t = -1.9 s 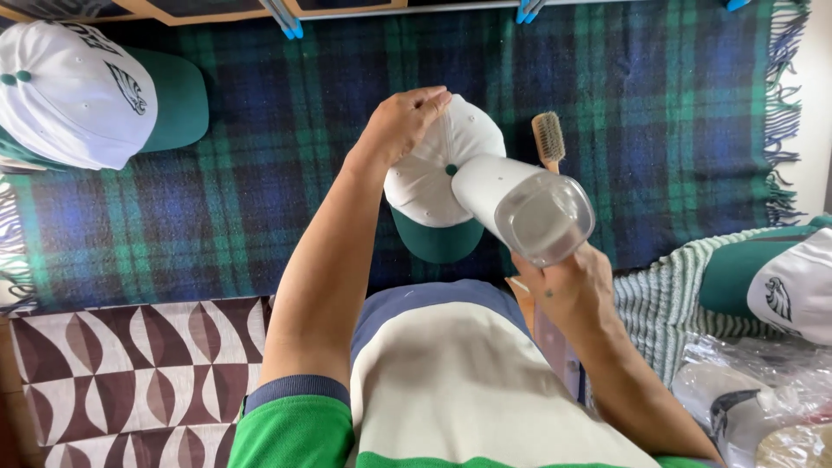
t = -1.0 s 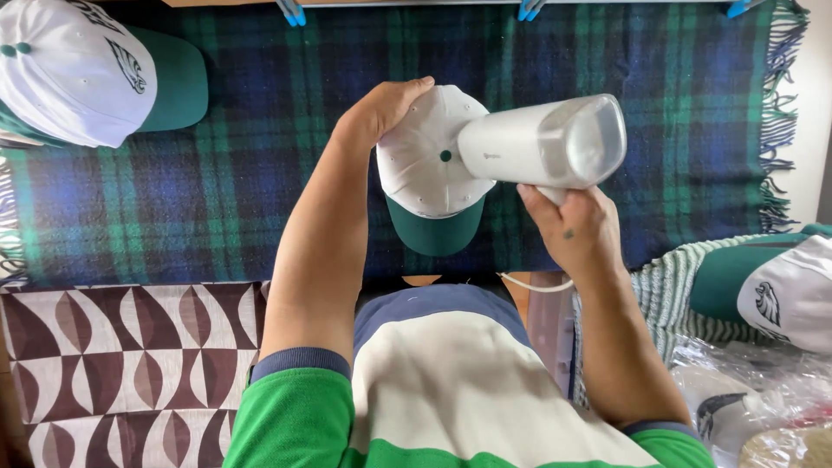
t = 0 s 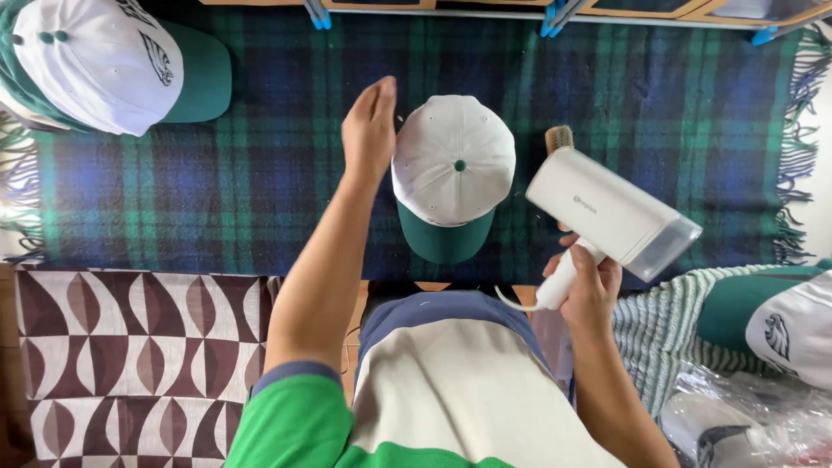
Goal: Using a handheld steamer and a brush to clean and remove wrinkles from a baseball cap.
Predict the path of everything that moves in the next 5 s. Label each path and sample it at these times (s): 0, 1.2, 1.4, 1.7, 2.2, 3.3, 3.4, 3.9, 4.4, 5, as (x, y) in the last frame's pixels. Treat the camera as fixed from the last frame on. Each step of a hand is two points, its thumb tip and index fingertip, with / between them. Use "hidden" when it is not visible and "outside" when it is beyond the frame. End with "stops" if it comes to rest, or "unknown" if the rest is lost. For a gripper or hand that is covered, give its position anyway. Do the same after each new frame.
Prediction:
white handheld steamer: (607, 217) (414, 242) (419, 222) (405, 231) (382, 258) (346, 212) (337, 180) (345, 180) (398, 153) (350, 235)
left hand: (388, 86)/(395, 82) (396, 279)/(392, 253) (400, 257)/(391, 227) (396, 263)/(391, 221) (368, 253)/(362, 260) (367, 236)/(363, 231) (352, 207)/(357, 209) (380, 216)/(370, 233) (393, 200)/(372, 186) (369, 257)/(344, 233)
right hand: (576, 246)/(569, 248) (411, 115)/(408, 100) (412, 110)/(408, 103) (415, 110)/(409, 103) (415, 109)/(413, 102) (417, 112)/(414, 104) (416, 111)/(413, 105) (426, 95)/(426, 101) (435, 94)/(432, 100) (450, 81)/(447, 70)

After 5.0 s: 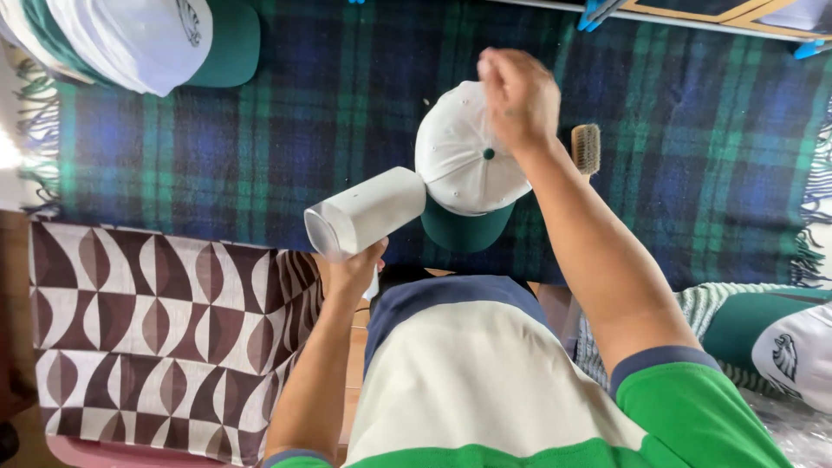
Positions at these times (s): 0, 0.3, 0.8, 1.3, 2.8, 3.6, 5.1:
white handheld steamer: (367, 214) (387, 212) (537, 263) (514, 259) (541, 250) (597, 185) (571, 153)
left hand: (384, 238)/(360, 211) (414, 247)/(402, 246) (446, 132)/(452, 97) (497, 86)/(499, 78) (501, 84)/(497, 81) (498, 85)/(496, 84) (494, 92)/(496, 85)
right hand: (487, 63)/(484, 52) (431, 289)/(423, 228) (520, 317)/(547, 267) (522, 305)/(537, 260) (532, 272)/(507, 273) (591, 207)/(569, 221) (563, 205)/(589, 189)

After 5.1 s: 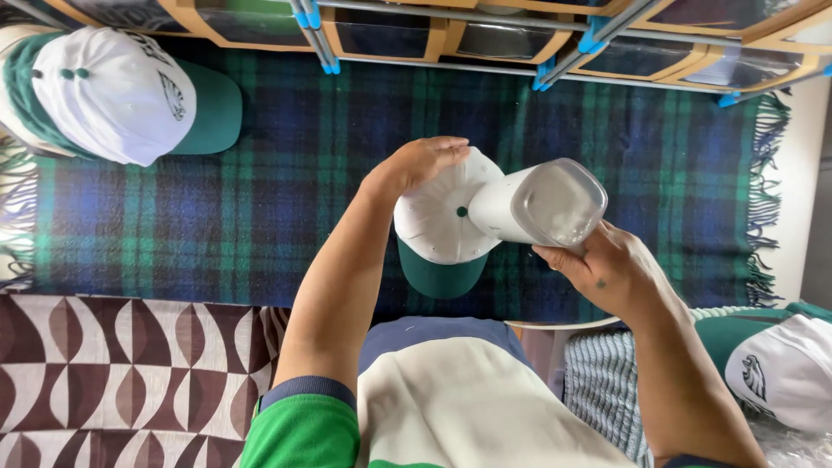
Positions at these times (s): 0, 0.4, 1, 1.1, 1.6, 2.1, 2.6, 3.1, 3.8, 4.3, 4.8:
white handheld steamer: (538, 205) (542, 135) (548, 125) (555, 158) (538, 201) (553, 125) (597, 202) (402, 158) (490, 149) (488, 141) (506, 144)
left hand: (466, 151)/(466, 143) (458, 137)/(459, 138) (449, 139)/(444, 147) (444, 142)/(437, 156) (444, 139)/(442, 145) (445, 140)/(443, 143) (452, 206)/(459, 195) (407, 204)/(397, 183) (455, 191)/(435, 151) (456, 189)/(429, 153) (472, 185)/(450, 152)
right hand: (536, 252)/(558, 236) (523, 190)/(541, 169) (562, 131)/(560, 151) (570, 167)/(567, 190) (529, 240)/(550, 234) (562, 137)/(564, 158) (569, 235)/(564, 230) (464, 207)/(501, 168) (450, 220)/(502, 170) stops

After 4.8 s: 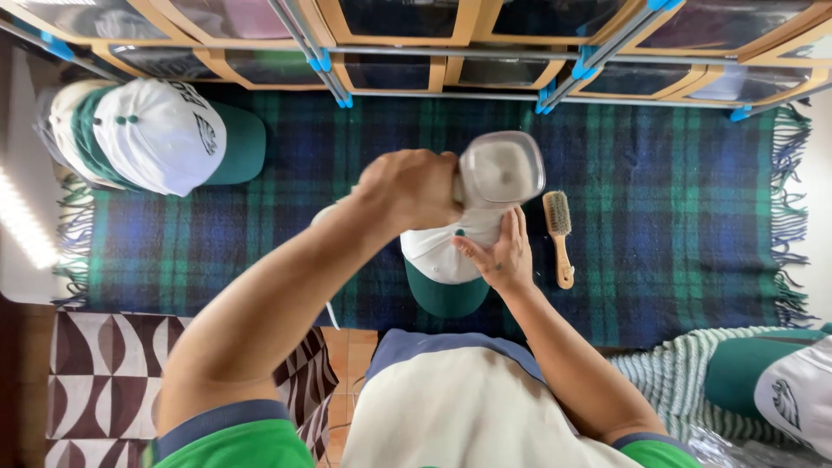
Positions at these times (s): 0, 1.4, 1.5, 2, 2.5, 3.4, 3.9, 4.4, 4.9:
white handheld steamer: (497, 173) (396, 130) (397, 130) (348, 207) (443, 178) (355, 245) (383, 306) (396, 306) (395, 301)
left hand: (465, 212)/(447, 181) (383, 152)/(366, 161) (381, 153)/(364, 161) (351, 229)/(344, 238) (423, 226)/(400, 203) (370, 266)/(371, 282) (398, 310)/(394, 312) (425, 327)/(418, 328) (420, 320)/(420, 323)
right hand: (455, 244)/(505, 194) (498, 178)/(491, 171) (496, 183)/(486, 180) (470, 177)/(466, 168) (483, 177)/(479, 178) (472, 166)/(469, 165) (450, 192)/(441, 178) (451, 190)/(444, 173) (455, 189)/(446, 168)

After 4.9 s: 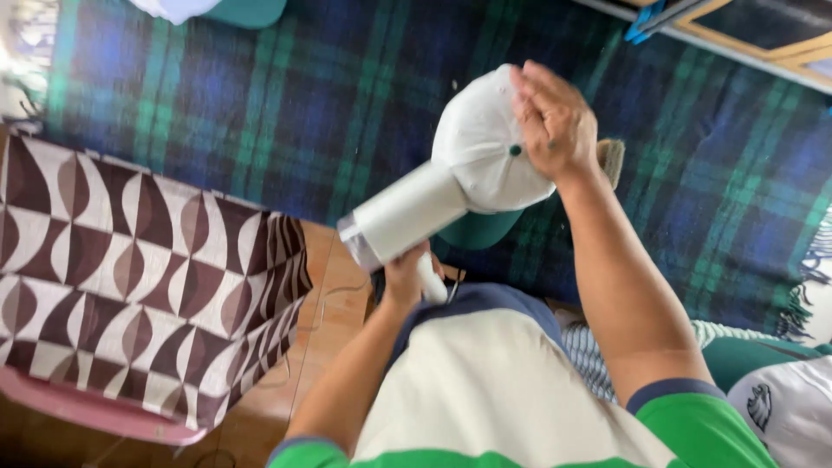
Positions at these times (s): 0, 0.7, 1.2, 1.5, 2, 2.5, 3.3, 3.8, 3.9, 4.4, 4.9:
white handheld steamer: (404, 217) (376, 127) (389, 93) (403, 60) (394, 64) (588, 79) (416, 86) (607, 192) (634, 204) (602, 152) (656, 105)
left hand: (427, 243)/(426, 247) (387, 155)/(383, 162) (388, 119)/(382, 128) (399, 93)/(389, 101) (395, 115)/(375, 90) (532, 121)/(515, 77) (400, 150)/(379, 118) (565, 276)/(570, 212) (522, 179)/(535, 156) (529, 68)/(520, 80) (526, 66)/(524, 75)
right hand: (520, 98)/(515, 69) (515, 98)/(509, 74) (528, 92)/(523, 69) (531, 85)/(527, 71) (578, 89)/(560, 81) (558, 132)/(540, 136) (572, 155)/(555, 158) (541, 226)/(555, 217) (597, 235)/(598, 242) (586, 192)/(612, 193) (626, 162)/(640, 177)

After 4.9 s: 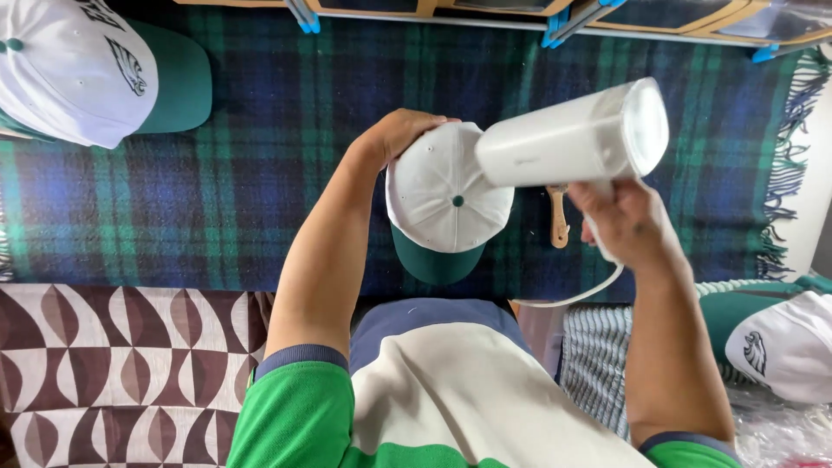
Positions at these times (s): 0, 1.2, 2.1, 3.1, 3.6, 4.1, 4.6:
white handheld steamer: (575, 139) (514, 287) (406, 295) (416, 288) (523, 288) (527, 279) (523, 285)
left hand: (451, 120)/(453, 122) (394, 227)/(401, 235) (374, 233)/(394, 241) (391, 240)/(397, 241) (395, 243)/(398, 249) (437, 155)/(442, 128) (435, 149)/(443, 125)
right hand: (561, 198)/(579, 204) (520, 313)/(530, 304) (433, 322)/(439, 289) (458, 315)/(459, 295) (517, 339)/(528, 325) (514, 301)/(489, 309) (512, 302)/(486, 310)

